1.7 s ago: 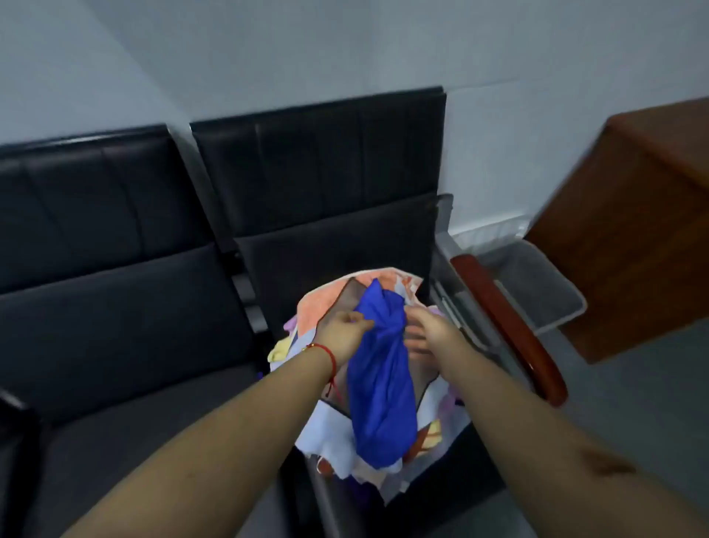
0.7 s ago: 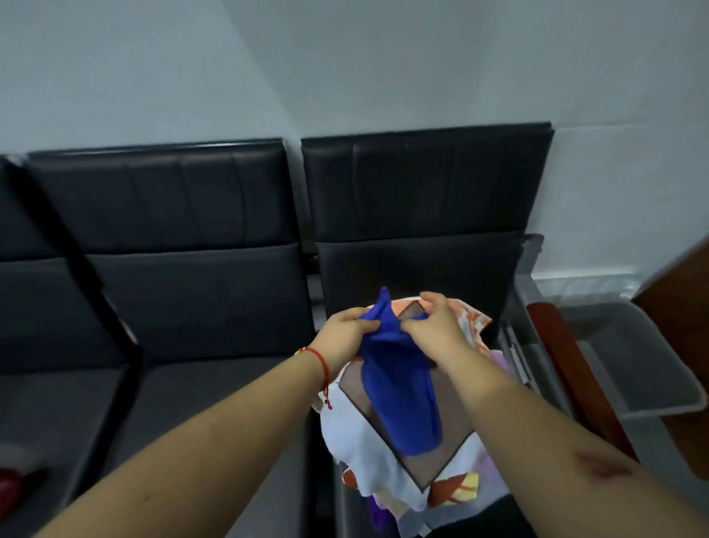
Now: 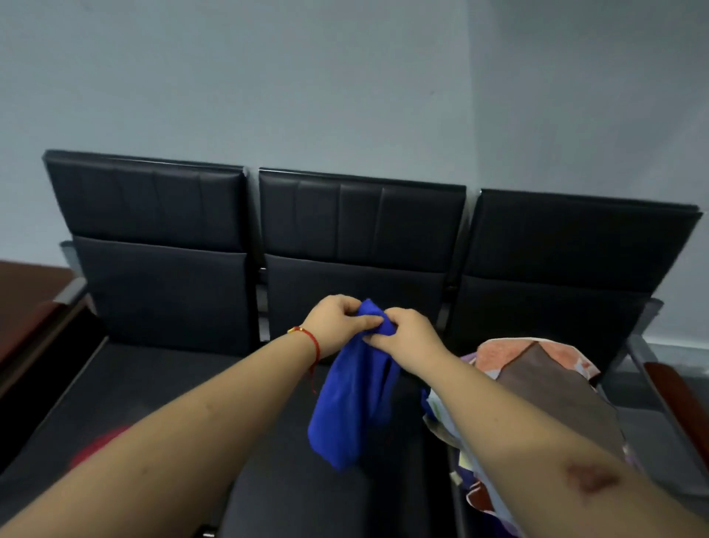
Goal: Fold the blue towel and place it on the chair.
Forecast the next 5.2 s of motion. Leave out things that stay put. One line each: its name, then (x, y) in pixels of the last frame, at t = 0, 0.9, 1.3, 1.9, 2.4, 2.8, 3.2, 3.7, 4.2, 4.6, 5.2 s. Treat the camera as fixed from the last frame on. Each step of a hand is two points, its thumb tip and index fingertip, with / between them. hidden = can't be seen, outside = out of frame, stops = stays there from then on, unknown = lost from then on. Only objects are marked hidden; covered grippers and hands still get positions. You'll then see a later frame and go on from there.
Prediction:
royal blue towel: (354, 388) (380, 445) (384, 455) (379, 510) outside outside (359, 512) outside outside outside outside
left hand: (382, 318)/(376, 326) (316, 406)/(320, 410) (345, 407)/(340, 411) (292, 451)/(293, 447) (246, 514)/(253, 523) (271, 478)/(267, 494) (281, 443)/(282, 436) (282, 497)/(288, 499) (285, 536)/(293, 529) outside outside/(287, 537)
right hand: (365, 336)/(374, 337) (406, 416)/(410, 417) (388, 412)/(398, 416) (445, 469)/(452, 474) (465, 527)/(459, 533) (432, 474)/(438, 483) (424, 431)/(423, 430) (437, 472)/(432, 463) (442, 506)/(437, 506) (425, 512)/(439, 492) (427, 510)/(432, 512)

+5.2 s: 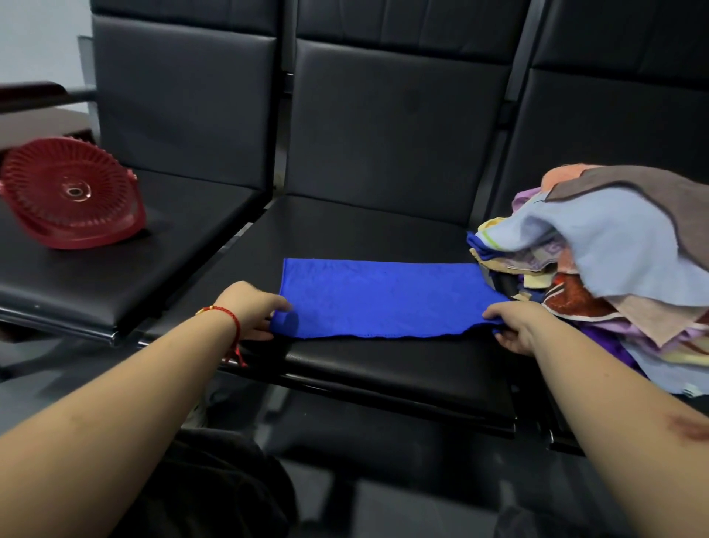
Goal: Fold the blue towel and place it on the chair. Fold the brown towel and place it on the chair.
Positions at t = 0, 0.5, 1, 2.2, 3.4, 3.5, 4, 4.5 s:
royal blue towel: (385, 297) (379, 300) (342, 307) (304, 253) (300, 231) stops
brown towel: (654, 191) (654, 191) (654, 191) (654, 191) outside outside outside outside
left hand: (291, 309)/(280, 310) (303, 321)/(282, 320) (294, 287)/(285, 299) (283, 243)/(281, 226) (659, 220)/(671, 220) (671, 207)/(677, 207) (686, 102)/(673, 87) outside
right hand: (482, 320)/(491, 317) (449, 259)/(455, 260) (309, 281)/(315, 288) (324, 251)/(339, 225) outside outside outside outside

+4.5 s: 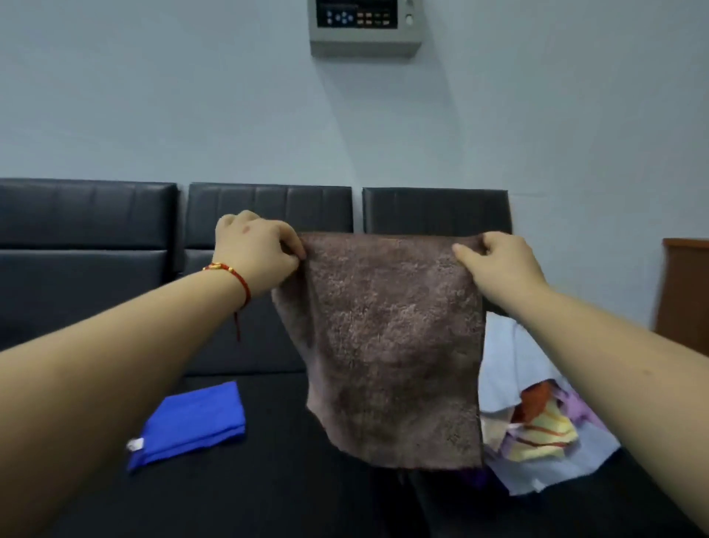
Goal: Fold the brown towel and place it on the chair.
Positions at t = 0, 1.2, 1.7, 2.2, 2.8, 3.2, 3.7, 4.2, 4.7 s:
brown towel: (390, 346) (250, 495) (262, 488) (258, 520) (254, 522) (258, 524) (264, 522) (275, 537) outside
left hand: (296, 253)/(306, 257) (192, 442)/(206, 445) (200, 480)/(213, 454) (202, 507)/(200, 509) (183, 518)/(207, 495) outside/(200, 515) (273, 499)/(270, 468) (323, 519)/(302, 484) (189, 515)/(197, 518)
right hand: (454, 241)/(462, 259) (363, 411)/(354, 413) (340, 446)/(340, 440) (363, 473)/(363, 480) (365, 498)/(356, 484) (372, 512)/(365, 502) (370, 517)/(372, 513) (390, 491)/(385, 481) (275, 453)/(267, 436)

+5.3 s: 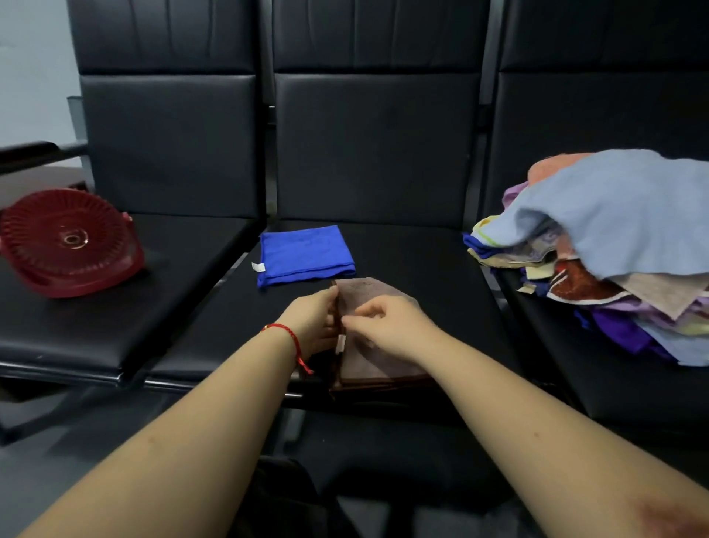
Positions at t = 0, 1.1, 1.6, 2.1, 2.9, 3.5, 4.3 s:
brown towel: (377, 349) (447, 332) (402, 342) (374, 347) (386, 331) (309, 239) (300, 243)
light blue striped towel: (620, 211) (620, 211) (620, 211) (620, 211) (620, 211) (620, 211) (656, 211)
left hand: (341, 288)/(350, 310) (461, 331)/(437, 298) (361, 285)/(379, 299) (336, 303)/(335, 297) (350, 324)/(336, 315) (281, 236)/(279, 217) (507, 228)/(512, 207)
right hand: (340, 317)/(345, 320) (493, 288)/(493, 269) (386, 298)/(392, 277) (362, 306)/(365, 284) (416, 325)/(428, 319) (330, 244)/(333, 217) (544, 214)/(541, 190)

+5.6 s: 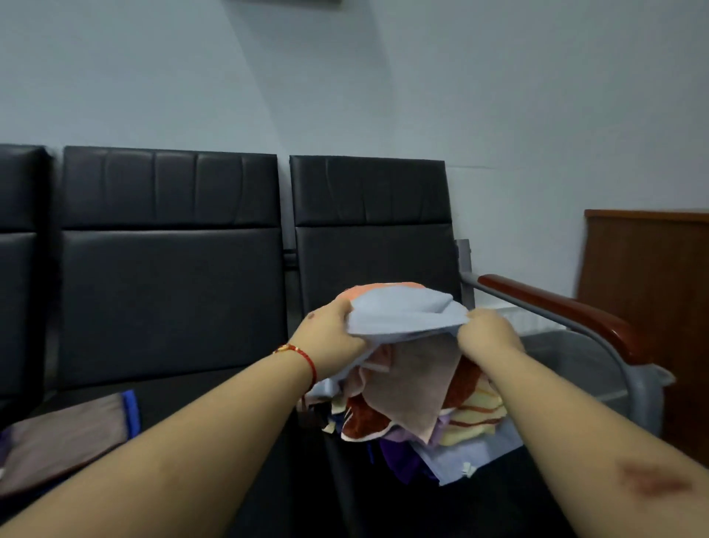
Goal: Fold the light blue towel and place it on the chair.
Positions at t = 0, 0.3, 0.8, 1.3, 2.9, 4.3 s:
light blue striped towel: (401, 313) (368, 274) (171, 480) outside outside outside
left hand: (361, 330)/(352, 325) (266, 287)/(262, 284) (156, 232)/(158, 258) (63, 442)/(93, 438) (149, 468)/(173, 482) outside
right hand: (469, 335)/(468, 326) (478, 212)/(478, 223) (375, 180)/(396, 234) outside (216, 456)/(203, 490) (296, 447)/(273, 428)

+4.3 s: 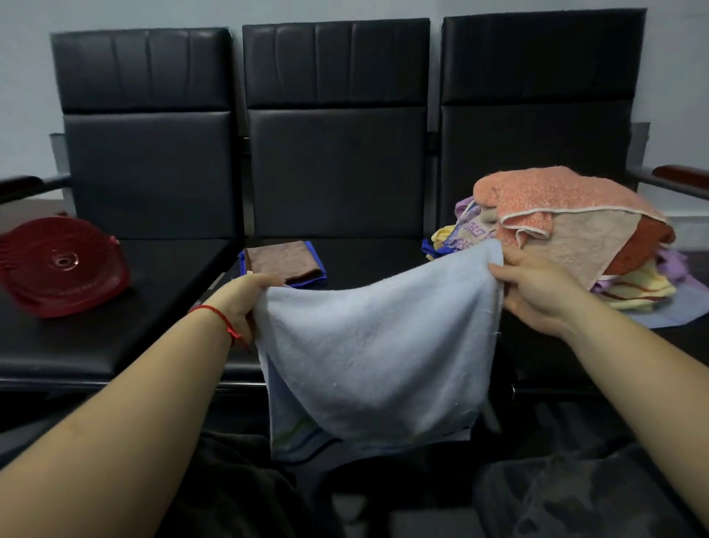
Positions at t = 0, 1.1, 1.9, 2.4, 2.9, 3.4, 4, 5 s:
light blue striped towel: (377, 355) (377, 319) (372, 356) (357, 332) (354, 326) (351, 313) (350, 315) (345, 303)
left hand: (290, 278)/(294, 292) (201, 178)/(210, 189) (300, 325)/(278, 318) (314, 282)/(292, 266) (313, 278)/(289, 276) (265, 345)/(238, 351) (263, 376)/(253, 385) (250, 342)/(243, 345)
right hand: (483, 267)/(467, 250) (531, 189)/(532, 213) (435, 311)/(451, 301) (382, 279)/(396, 266) (387, 287)/(394, 282) (446, 335)/(465, 328) (457, 355)/(479, 360) (445, 331)/(447, 333)

